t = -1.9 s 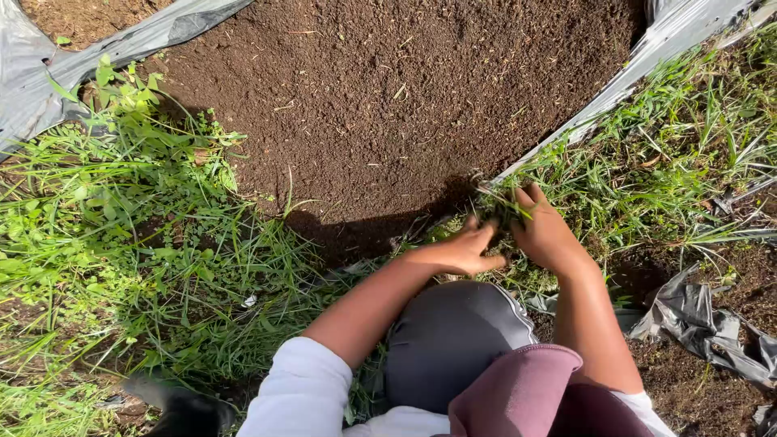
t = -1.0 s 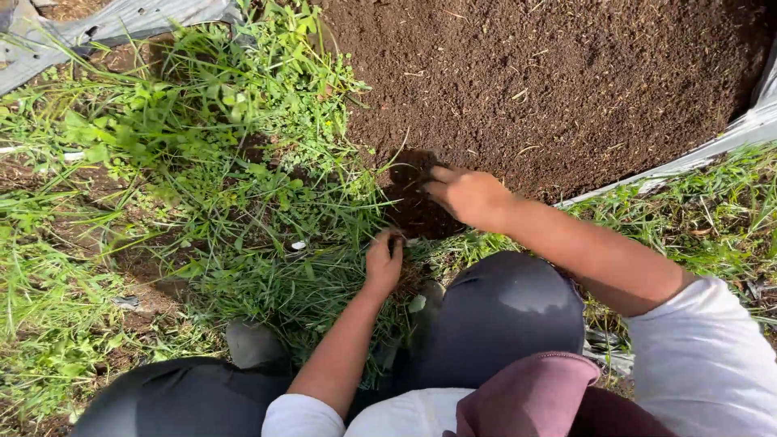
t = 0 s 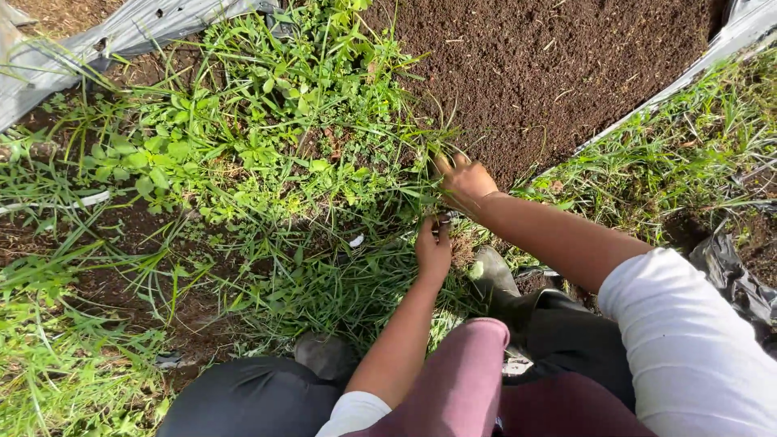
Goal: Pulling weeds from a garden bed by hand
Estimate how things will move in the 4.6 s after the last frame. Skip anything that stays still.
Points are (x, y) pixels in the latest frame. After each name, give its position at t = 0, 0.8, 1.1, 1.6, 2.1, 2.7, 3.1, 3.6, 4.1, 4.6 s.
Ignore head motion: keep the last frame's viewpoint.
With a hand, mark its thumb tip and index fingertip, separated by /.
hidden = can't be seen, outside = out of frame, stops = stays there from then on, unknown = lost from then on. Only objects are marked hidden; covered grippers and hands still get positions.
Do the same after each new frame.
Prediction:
thin grass tuft with roots: (435, 143) (440, 147) (450, 146) (448, 143) (448, 172) (431, 143) (460, 167) (429, 170) (484, 213) (451, 181)
left hand: (443, 228)/(443, 219) (444, 234)/(450, 226) (441, 231)/(446, 225) (429, 225)/(432, 219) (413, 213)/(414, 207) (405, 210)/(408, 203) (415, 214)/(404, 207) (405, 212)/(403, 207) (421, 189)/(420, 192) (427, 203)/(434, 212)
right hand: (458, 185)/(450, 183) (438, 160)/(444, 156) (443, 159)/(446, 164) (439, 162)/(447, 158) (461, 192)/(457, 191) (426, 149)/(433, 143) (469, 174)/(459, 177) (415, 183)/(432, 156) (489, 223)/(487, 219) (446, 201)/(452, 179)

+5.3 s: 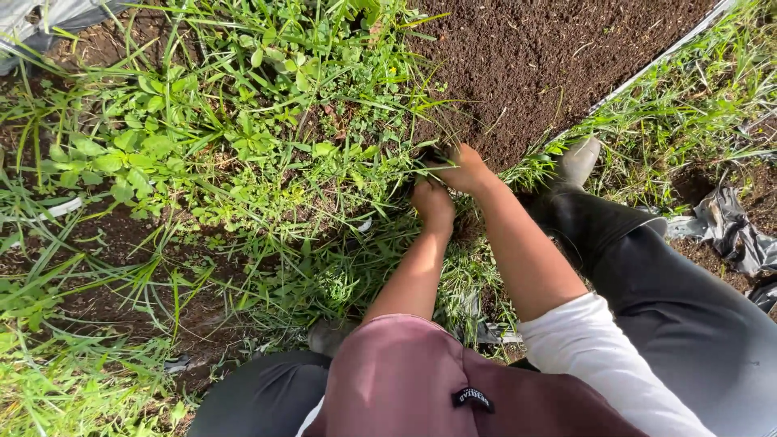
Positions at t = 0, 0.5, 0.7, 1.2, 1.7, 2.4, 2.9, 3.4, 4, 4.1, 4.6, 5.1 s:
thin grass tuft with roots: (442, 155) (466, 166) hidden hidden hidden hidden hidden hidden hidden hidden hidden hidden
left hand: (428, 177)/(437, 180) (459, 191)/(470, 191) (410, 205)/(417, 208) (392, 210)/(390, 215) (403, 200)/(405, 207) (378, 197)/(366, 178) (374, 177)/(377, 164) (376, 216)/(374, 200) (367, 181)/(368, 194) (377, 173)/(375, 193) (373, 210)/(367, 207) (349, 202)/(334, 195)
right hand: (421, 158)/(442, 170) (464, 171)/(474, 171) (407, 187)/(430, 184) (427, 196)/(447, 173) (435, 177)/(453, 156) (406, 160)/(417, 138) (403, 178)/(391, 152) (411, 178)/(407, 160) (394, 176)/(406, 160) (416, 191)/(418, 183) (390, 172)/(387, 152) (390, 202)/(375, 182)

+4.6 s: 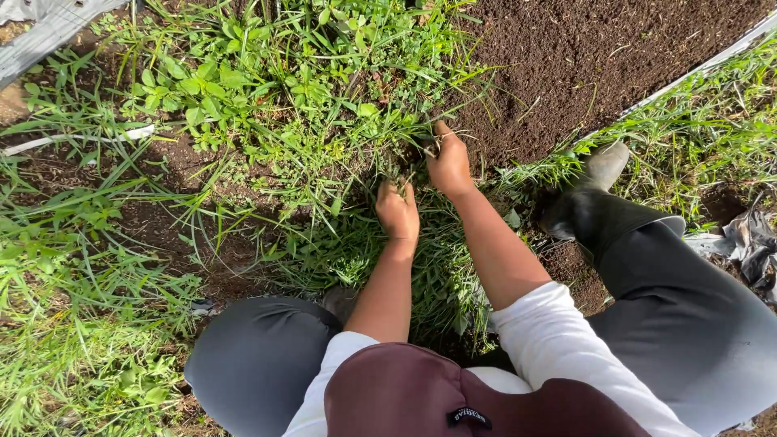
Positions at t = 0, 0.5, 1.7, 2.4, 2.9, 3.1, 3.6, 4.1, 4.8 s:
left hand: (405, 185)/(400, 182) (385, 175)/(371, 166) (389, 171)/(388, 160) (404, 201)/(390, 188) (376, 181)/(373, 173) (383, 183)/(381, 179) (404, 169)/(387, 149) (370, 169)/(349, 153) (383, 161)/(367, 140)
right hand: (427, 147)/(427, 128) (422, 180)/(411, 159) (415, 183)/(417, 153) (417, 177)/(423, 164) (432, 181)/(432, 171) (413, 187)/(412, 177) (419, 148)/(426, 133) (385, 148)/(392, 119) (432, 181)/(435, 155)

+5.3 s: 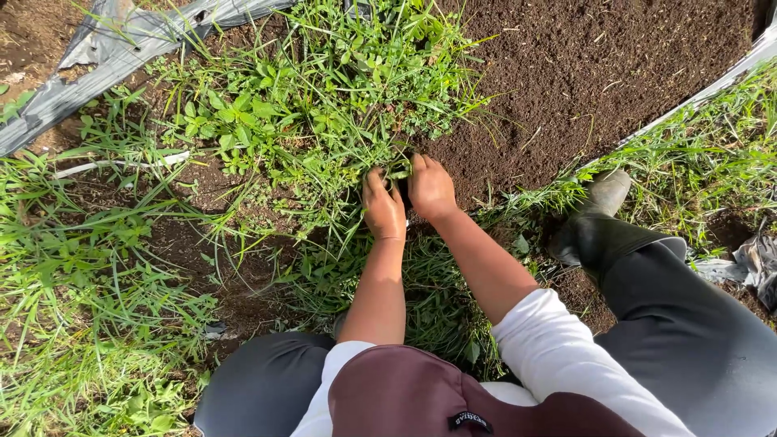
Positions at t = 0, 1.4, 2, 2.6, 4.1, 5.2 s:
handful of grass blades and leaves: (410, 165) (429, 192) (399, 157) (395, 164) (374, 156) (435, 156)
left hand: (393, 185)/(381, 171) (388, 176)/(382, 168) (386, 191)/(384, 186) (368, 187)/(350, 171) (369, 181)/(376, 180) (399, 159)/(394, 156)
right hand: (411, 174)/(415, 156) (428, 197)/(429, 180) (406, 169)/(401, 157) (399, 165)/(395, 138) (382, 164)/(378, 149) (446, 164)/(439, 149)

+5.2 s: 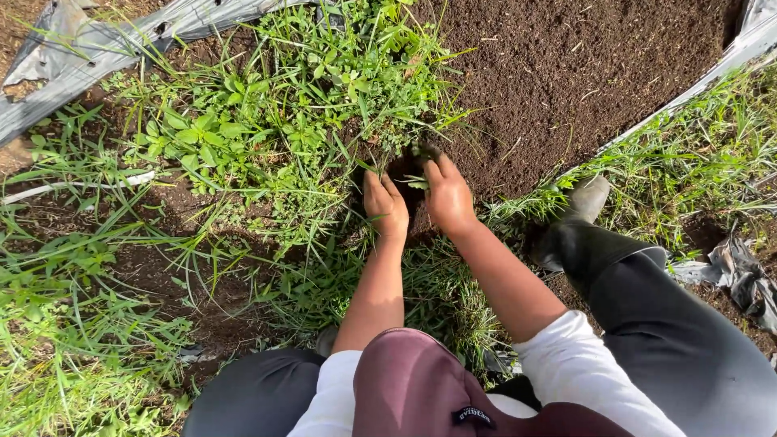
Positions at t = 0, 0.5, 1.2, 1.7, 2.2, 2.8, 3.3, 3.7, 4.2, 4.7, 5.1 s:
handful of grass blades and leaves: (420, 172) (443, 133) (447, 133) (486, 191) (691, 143) (479, 99) (470, 112) (544, 126) (489, 123) (474, 105) (475, 102)
small-leaved weed clump: hidden (402, 100) (403, 98) (411, 99) (394, 102) (396, 92) (387, 86) (376, 98) (352, 124) (355, 141) (442, 160)
left hand: (383, 174)/(378, 171) (398, 138)/(396, 123) (401, 112)/(399, 126) (408, 121)/(402, 134) (394, 134)/(390, 137) (383, 116)/(380, 122) (385, 117)/(377, 128) (387, 131)/(373, 145) (364, 153)/(367, 160) (362, 199)/(350, 192) (429, 195)/(426, 172)
right hand: (431, 180)/(424, 164) (446, 153)/(446, 124) (437, 145)/(446, 129) (464, 196)/(485, 180) (661, 151)/(687, 158) (470, 136)/(458, 114) (455, 131)/(462, 114) (542, 129)/(530, 123) (487, 144)/(485, 124) (468, 132)/(462, 118) (469, 120)/(458, 114)

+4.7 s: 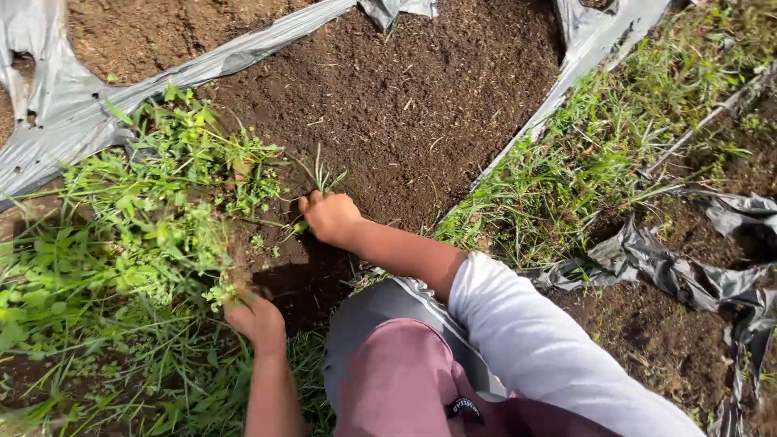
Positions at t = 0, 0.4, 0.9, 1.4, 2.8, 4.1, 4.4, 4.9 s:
handful of grass blades and leaves: (316, 189) (312, 187) (296, 190) (305, 190) (348, 207) (465, 222) hidden hidden
small-leaved weed clump: (209, 252) (292, 252) (254, 232) (267, 227) (290, 239) (451, 233) hidden hidden
left hand: (233, 305)/(225, 298) (294, 286)/(283, 266) (277, 266)/(249, 248) (277, 257)/(258, 246) (300, 276)/(277, 246) (445, 275)/(456, 236) (382, 239)/(384, 234) (264, 250)/(243, 237)
right hand: (316, 217)/(309, 203) (307, 208)/(302, 202) (293, 220)/(293, 210) (312, 216)/(319, 218) (355, 234)/(342, 205) (489, 247)/(468, 217) (435, 231)/(426, 218) (283, 197)/(270, 182)

